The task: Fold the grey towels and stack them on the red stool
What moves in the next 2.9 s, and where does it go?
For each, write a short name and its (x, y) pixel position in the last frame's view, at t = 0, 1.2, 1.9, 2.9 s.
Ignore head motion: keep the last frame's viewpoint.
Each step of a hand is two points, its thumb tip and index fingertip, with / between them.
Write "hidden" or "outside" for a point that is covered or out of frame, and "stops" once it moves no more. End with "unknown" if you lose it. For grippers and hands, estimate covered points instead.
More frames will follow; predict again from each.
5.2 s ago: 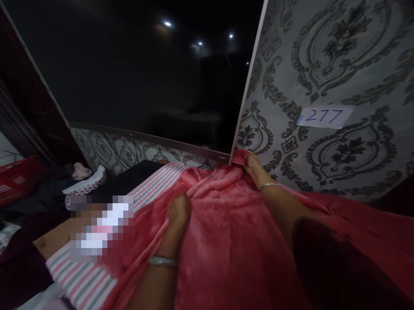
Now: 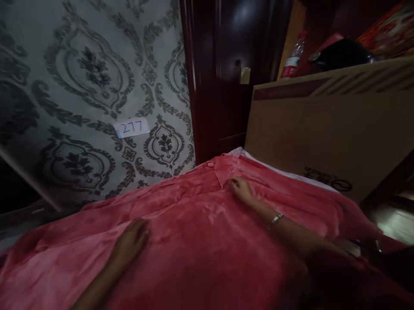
pink-red fleece blanket: (194, 241) hidden hidden (199, 211)
left hand: (147, 225)/(149, 220) (179, 222)/(180, 211) (181, 224)/(182, 211) (183, 224)/(183, 209)

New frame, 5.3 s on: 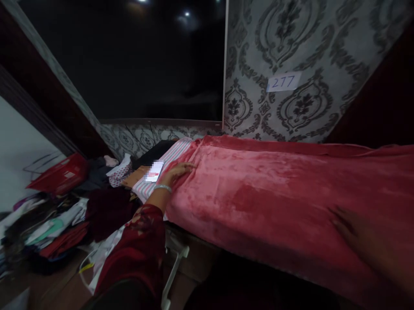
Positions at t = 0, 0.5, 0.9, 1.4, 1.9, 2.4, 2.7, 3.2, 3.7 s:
pink-red fleece blanket: (291, 198) (291, 198) (303, 188) (299, 187) (299, 188) (308, 192) (299, 195) (313, 195) (310, 196)
left hand: (193, 170)/(194, 166) (189, 161)/(191, 158) (186, 161)/(190, 159) (186, 158)/(186, 159) (188, 163)/(190, 163) (228, 164)/(226, 168) (228, 160)/(225, 164) (228, 148)/(225, 152) (229, 155)/(225, 160)

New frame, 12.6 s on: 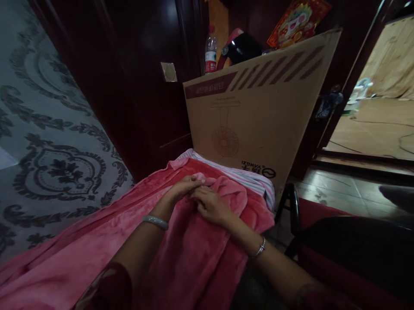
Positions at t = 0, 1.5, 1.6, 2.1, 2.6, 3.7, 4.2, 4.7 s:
pink-red fleece blanket: (152, 250) (117, 307) outside outside outside outside (173, 233) (158, 248)
left hand: (208, 182)/(202, 186) (111, 164)/(124, 163) (97, 157)/(113, 156) (14, 156)/(41, 150) (67, 190)/(74, 181) (56, 220)/(62, 211) (165, 108)/(158, 85) (148, 199)/(148, 198)
right hand: (202, 203)/(190, 201) (224, 224)/(226, 229) (218, 212)/(221, 216) (200, 195)/(201, 200) (201, 207)/(213, 212) (228, 264)/(216, 256) (250, 130)/(248, 121) (255, 169)/(252, 166)

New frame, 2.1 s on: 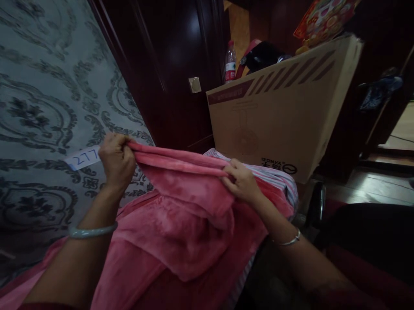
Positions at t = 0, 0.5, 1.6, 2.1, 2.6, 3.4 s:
pink-red fleece blanket: (165, 237) (164, 245) (145, 269) (202, 205) (189, 221) (175, 230)
left hand: (127, 148)/(136, 145) (140, 170)/(143, 165) (137, 186)/(140, 181) (195, 115)/(190, 98) (180, 185)/(180, 185) (191, 212)/(193, 212)
right hand: (222, 177)/(222, 181) (222, 187)/(231, 191) (242, 226)/(233, 220) (263, 128)/(262, 120) (274, 164)/(273, 161) (273, 158)/(273, 153)

